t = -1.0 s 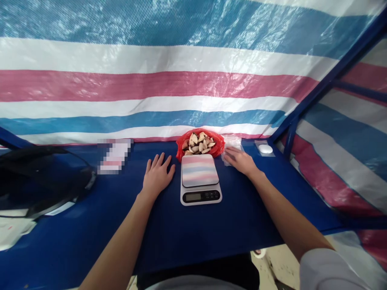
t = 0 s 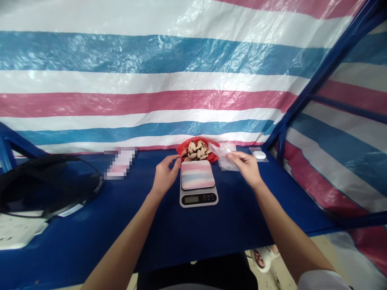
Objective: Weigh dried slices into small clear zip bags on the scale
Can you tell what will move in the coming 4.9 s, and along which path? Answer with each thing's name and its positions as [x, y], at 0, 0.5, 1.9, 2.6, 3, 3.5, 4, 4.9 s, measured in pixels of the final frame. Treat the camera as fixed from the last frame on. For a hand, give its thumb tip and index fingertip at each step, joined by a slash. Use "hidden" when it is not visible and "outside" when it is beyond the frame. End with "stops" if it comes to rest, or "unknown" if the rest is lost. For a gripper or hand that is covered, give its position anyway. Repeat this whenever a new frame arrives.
small clear zip bag: [223, 152] [200, 156] [183, 163] [183, 161] [185, 161] [188, 158] stops
left hand: [180, 159]/[182, 156] [193, 157]/[194, 155] [182, 147]/[180, 152] [189, 149]/[187, 156] [187, 152]/[184, 157] [198, 161]/[191, 139] [194, 158]/[190, 142] [198, 161]/[193, 144]
right hand: [228, 155]/[226, 155] [209, 151]/[206, 153] [192, 152]/[191, 153] [189, 152]/[189, 154] [194, 153]/[192, 153] [193, 151]/[192, 153] [193, 150]/[192, 152] [190, 151]/[189, 153]

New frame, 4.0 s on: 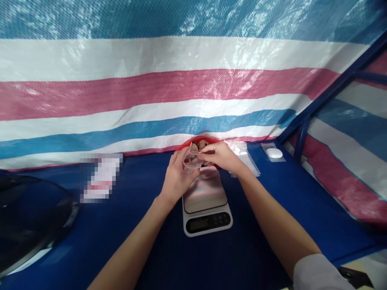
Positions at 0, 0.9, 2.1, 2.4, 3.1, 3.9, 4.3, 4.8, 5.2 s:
small clear zip bag: [191, 168] [193, 170] [181, 168] [182, 168] [183, 167] [186, 168] [190, 174] [191, 178] [192, 178]
pinch of dried slices: hidden hidden hidden hidden [208, 150] [209, 149] [201, 158] [201, 161] [203, 162]
left hand: [198, 167]/[192, 147] [204, 171]/[196, 148] [192, 160]/[185, 147] [194, 161]/[187, 148] [198, 162]/[190, 150] [198, 165]/[192, 151] [204, 171]/[200, 153] [205, 173]/[204, 160] [206, 174]/[203, 156]
right hand: [196, 157]/[195, 158] [194, 161]/[192, 162] [199, 161]/[204, 159] [206, 156]/[205, 157] [207, 150]/[204, 150] [210, 149]/[207, 144] [204, 157]/[199, 151] [196, 166]/[190, 164] [197, 168]/[191, 168]

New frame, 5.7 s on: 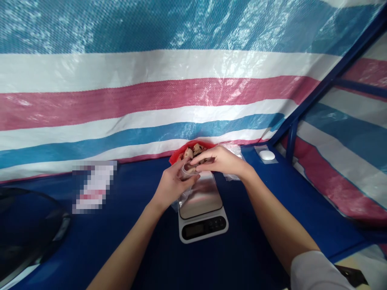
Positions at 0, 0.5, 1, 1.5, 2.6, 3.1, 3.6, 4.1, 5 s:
small clear zip bag: [186, 181] [178, 174] [182, 176] [182, 177] [185, 180] [182, 184] [182, 183] [180, 187] [176, 182]
pinch of dried slices: hidden hidden hidden [207, 158] [190, 165] [190, 167] hidden hidden hidden
left hand: [199, 176]/[195, 160] [190, 170]/[186, 155] [193, 172]/[185, 155] [193, 172]/[186, 156] [197, 176]/[191, 155] [197, 177]/[191, 156] [199, 179]/[190, 153] [194, 177]/[186, 153] [176, 161]/[180, 158]
right hand: [196, 171]/[189, 165] [209, 157]/[203, 156] [210, 158]/[205, 157] [207, 160]/[203, 159] [196, 160]/[193, 163] [191, 168]/[189, 174] [187, 172]/[183, 172] [190, 171]/[185, 172] [189, 168]/[187, 170]

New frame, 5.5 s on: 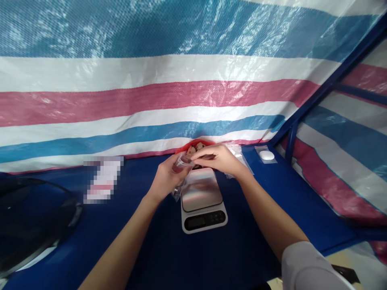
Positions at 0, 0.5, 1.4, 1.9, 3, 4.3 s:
pinch of dried slices: hidden hidden hidden [203, 159] [203, 152] [183, 164]
left hand: [193, 167]/[189, 154] [186, 166]/[182, 153] [187, 167]/[185, 156] [188, 167]/[185, 156] [190, 169]/[187, 157] [191, 177]/[188, 154]
right hand: [195, 163]/[191, 161] [201, 160]/[196, 162] [205, 162]/[206, 166] [201, 163]/[204, 158] [204, 157]/[203, 158] [187, 170]/[195, 171]

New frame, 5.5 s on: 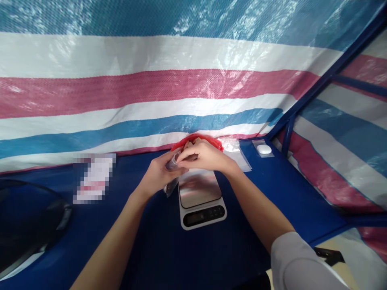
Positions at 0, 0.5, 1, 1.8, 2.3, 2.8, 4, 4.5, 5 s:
small clear zip bag: [173, 172] [195, 172] [203, 175] [199, 172] [199, 172] [199, 172] [203, 177] [204, 180] [205, 181]
left hand: [189, 170]/[186, 152] [192, 178]/[187, 159] [193, 188]/[193, 169] [172, 189]/[170, 175] unknown
right hand: [180, 165]/[180, 167] [212, 165]/[209, 160] [222, 171]/[219, 167] [232, 175]/[227, 168] [227, 182]/[221, 170] [228, 182]/[221, 170] [232, 172]/[224, 165] [222, 175]/[220, 168] [225, 177]/[222, 168]

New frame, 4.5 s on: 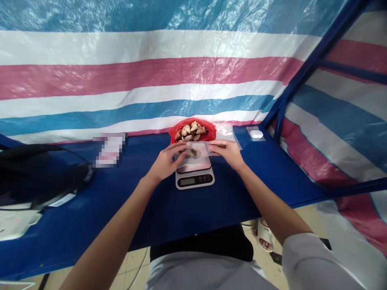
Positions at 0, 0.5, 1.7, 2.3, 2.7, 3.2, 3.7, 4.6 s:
left hand: [187, 154]/[190, 147] [188, 152]/[190, 147] [194, 131]/[193, 133] [189, 129]/[189, 133] [186, 136]/[186, 139] [184, 139]/[183, 141] stops
right hand: [209, 147]/[209, 144] [210, 147]/[211, 143] [206, 129]/[206, 124] [203, 130]/[201, 133] [202, 134]/[200, 137] [203, 136]/[202, 138] [201, 136]/[201, 138] [200, 137]/[200, 140]

